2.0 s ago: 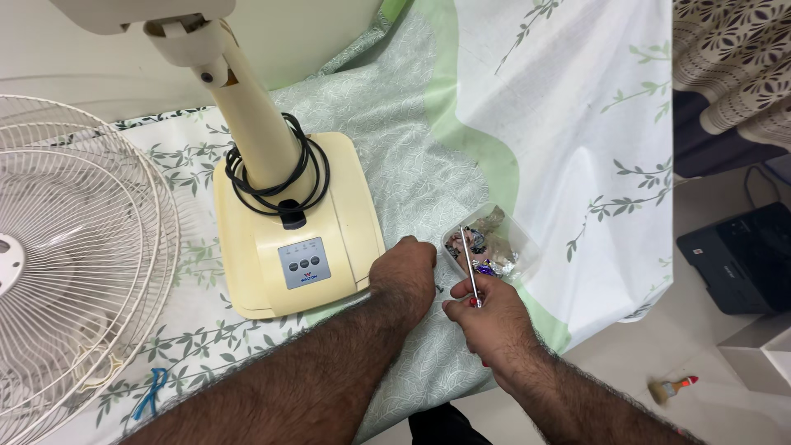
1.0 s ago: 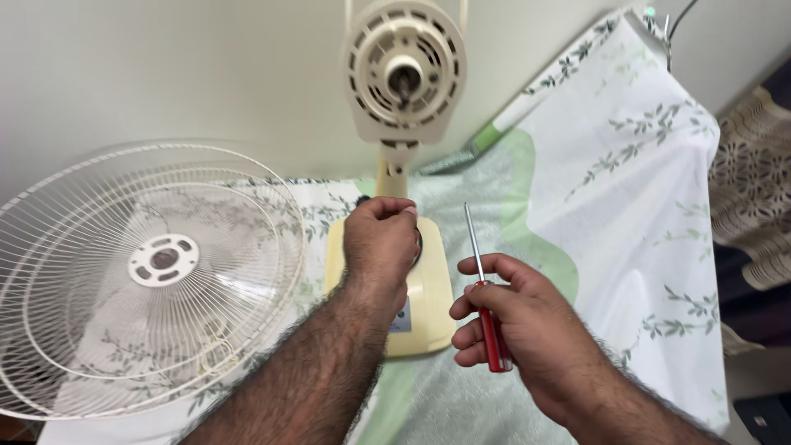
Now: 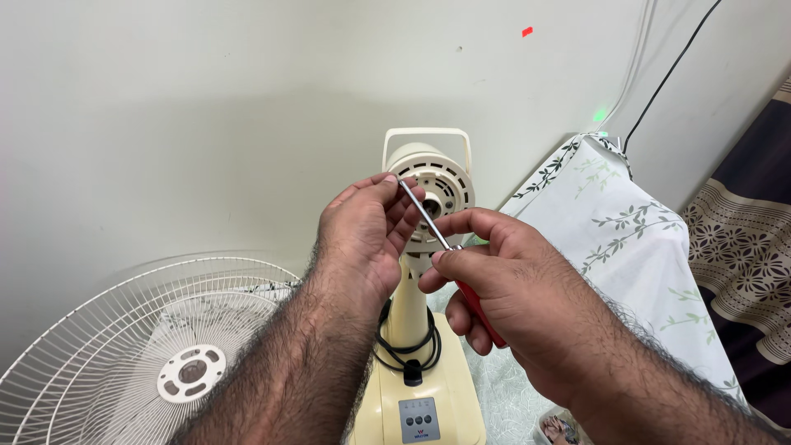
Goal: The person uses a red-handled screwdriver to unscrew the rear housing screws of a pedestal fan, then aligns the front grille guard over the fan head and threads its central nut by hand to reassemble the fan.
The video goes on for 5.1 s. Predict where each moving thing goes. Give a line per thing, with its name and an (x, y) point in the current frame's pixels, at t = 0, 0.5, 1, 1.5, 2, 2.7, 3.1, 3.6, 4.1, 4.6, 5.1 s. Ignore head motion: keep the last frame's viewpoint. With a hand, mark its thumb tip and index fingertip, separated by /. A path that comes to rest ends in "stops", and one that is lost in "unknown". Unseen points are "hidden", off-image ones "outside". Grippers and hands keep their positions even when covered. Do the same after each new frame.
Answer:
red-handled screwdriver: (454, 257) (453, 248) (450, 246) (453, 239) (448, 235) (449, 233) (459, 234) (454, 231) (459, 248) (455, 238) (453, 233)
small metal screw: (397, 177) (405, 176) (423, 181) (430, 180) (430, 179) (429, 181) hidden hidden hidden (440, 196) (440, 198)
left hand: (384, 180)/(390, 178) (392, 175)/(395, 175) (415, 180)/(418, 186) (424, 185)/(426, 187) (422, 187)/(428, 185) (402, 221)/(420, 264) (424, 235)/(449, 255) (435, 212)/(456, 223) (443, 202)/(444, 232) (436, 235)/(447, 240) (438, 205)/(451, 222)
right hand: (442, 267)/(438, 236) (443, 251)/(439, 229) (448, 222)/(422, 237) (450, 212)/(431, 232) (446, 208)/(428, 227) (439, 200)/(431, 217) (444, 198)/(447, 217) (459, 181)/(450, 220) (465, 216)/(455, 253) (482, 238)/(455, 243) (487, 215)/(464, 255)

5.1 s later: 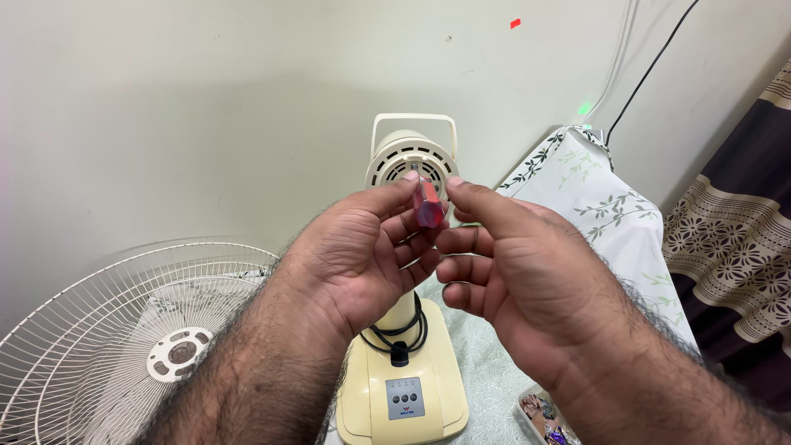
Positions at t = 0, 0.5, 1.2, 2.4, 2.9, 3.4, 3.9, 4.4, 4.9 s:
left hand: (412, 174)/(425, 192) (400, 193)/(430, 212) (418, 157)/(436, 201) (417, 141)/(427, 199) (407, 187)/(415, 208) (398, 154)/(429, 196) (386, 177)/(425, 204) (408, 171)/(441, 191) (413, 156)/(428, 204)
right hand: (458, 183)/(437, 223) (443, 191)/(428, 223) (456, 178)/(441, 236) (441, 173)/(435, 235) (441, 187)/(427, 211) (449, 166)/(432, 232) (436, 187)/(419, 221) (434, 210)/(402, 221) (438, 181)/(432, 234)

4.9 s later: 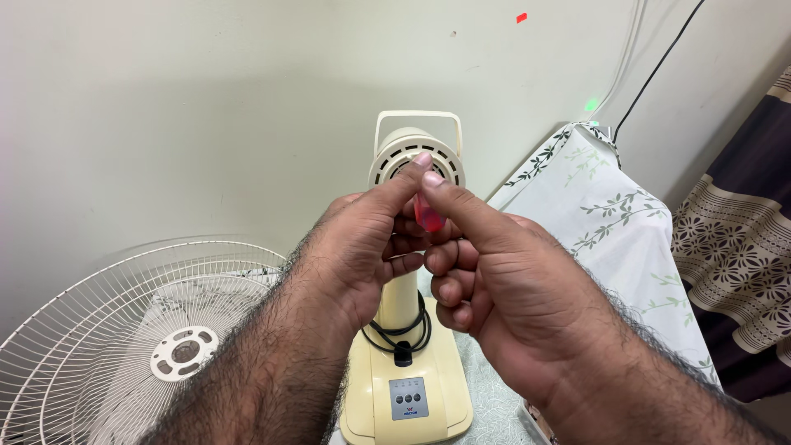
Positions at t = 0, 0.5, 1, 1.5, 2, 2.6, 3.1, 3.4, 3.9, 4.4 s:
red-handled screwdriver: (429, 211) (430, 207) (432, 205) (430, 207) (424, 210) (434, 199) (444, 203) (438, 195) (426, 189) (430, 188)
left hand: (418, 157)/(434, 207) (408, 187)/(428, 215) (425, 154)/(432, 203) (400, 180)/(437, 221) (417, 148)/(435, 196) (417, 187)/(428, 203) (426, 146)/(435, 201) (410, 173)/(442, 199) (412, 149)/(431, 197) (399, 163)/(420, 198)
right hand: (446, 184)/(439, 239) (445, 210)/(424, 229) (461, 183)/(446, 235) (442, 194)/(424, 225) (449, 173)/(436, 237) (452, 196)/(429, 205) (453, 165)/(445, 221) (449, 179)/(425, 196) (451, 159)/(426, 226) (439, 171)/(422, 197)

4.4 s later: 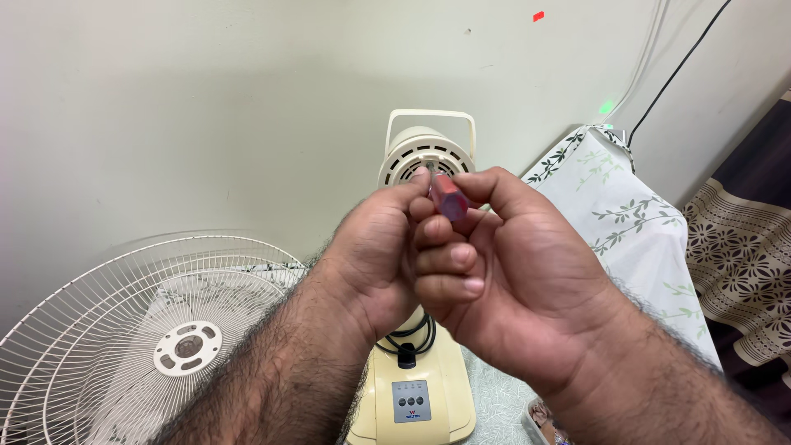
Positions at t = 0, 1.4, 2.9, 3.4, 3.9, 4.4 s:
left hand: (413, 167)/(435, 205) (416, 162)/(428, 207) (442, 158)/(447, 207) (423, 180)/(452, 206) (431, 163)/(431, 213) (446, 160)/(450, 193)
right hand: (458, 179)/(439, 207) (445, 183)/(437, 206) (463, 168)/(429, 217) (463, 172)/(436, 199) (454, 194)/(424, 208) (444, 176)/(439, 224)

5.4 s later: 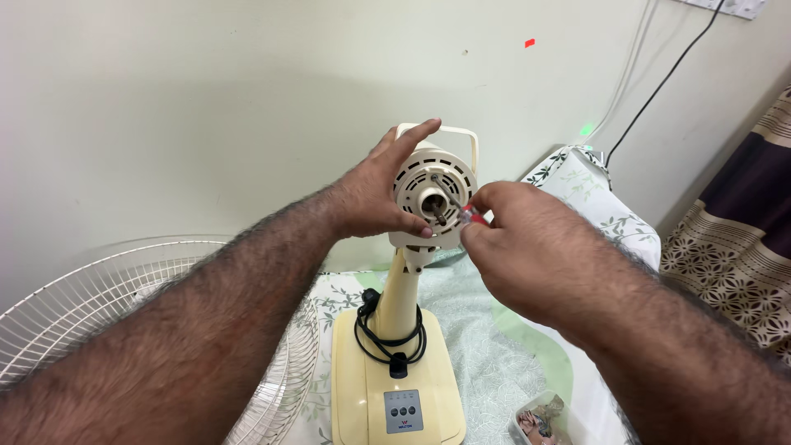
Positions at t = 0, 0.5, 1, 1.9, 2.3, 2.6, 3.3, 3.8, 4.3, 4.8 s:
red-handled screwdriver: (470, 215) (440, 210) (414, 227) (418, 208) (400, 188) (424, 209) (393, 182) (399, 185) (409, 202) (399, 191)
small metal screw: (435, 177) (410, 175) (386, 171) (386, 167) (389, 164) (391, 165) (385, 161) stops
left hand: (431, 240)/(442, 117) (419, 235)/(419, 141) (399, 226)/(394, 138) (395, 220)/(386, 134) (394, 217)/(387, 131) (393, 216)/(388, 131) (394, 215)/(384, 130) (392, 214)/(383, 130) (390, 216)/(382, 131) (402, 207)/(381, 130)
right hand: (477, 230)/(482, 237) (442, 198)/(435, 205) (397, 201)/(398, 218) (408, 177)/(399, 198) (408, 198)/(414, 200) (422, 190)/(418, 197) (392, 186)/(408, 206) (399, 188)/(396, 206) (414, 190)/(400, 205) (402, 185)/(395, 187)

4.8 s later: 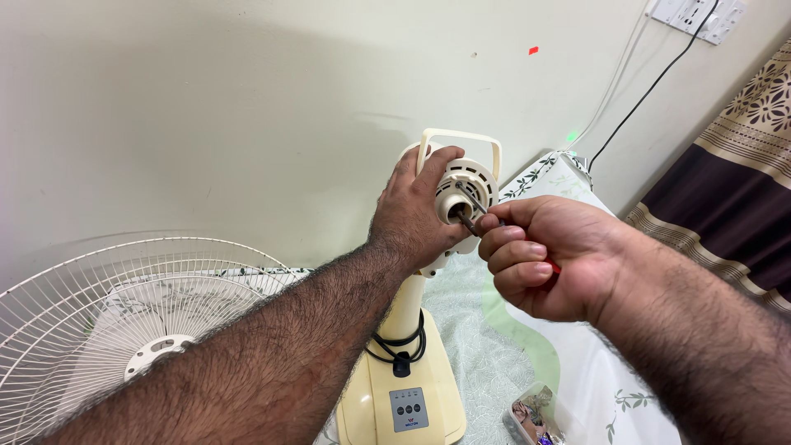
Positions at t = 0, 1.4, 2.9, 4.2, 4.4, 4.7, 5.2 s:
red-handled screwdriver: (497, 222) (537, 266) (566, 419) (540, 283) (538, 262) (489, 273) (470, 270)
small metal screw: hidden hidden hidden (465, 263) (463, 244) (459, 206) (451, 208)
left hand: (474, 230)/(457, 153) (481, 231)/(455, 143) outside (418, 255)/(418, 247) (399, 215)/(399, 207) (399, 188)/(407, 191) (406, 196)/(411, 200)
right hand: (494, 215)/(499, 221) (525, 223)/(525, 246) (552, 412)/(547, 418) (540, 266)/(512, 271) (533, 243)/(506, 245) (478, 281)/(459, 274) (465, 282)/(442, 274)

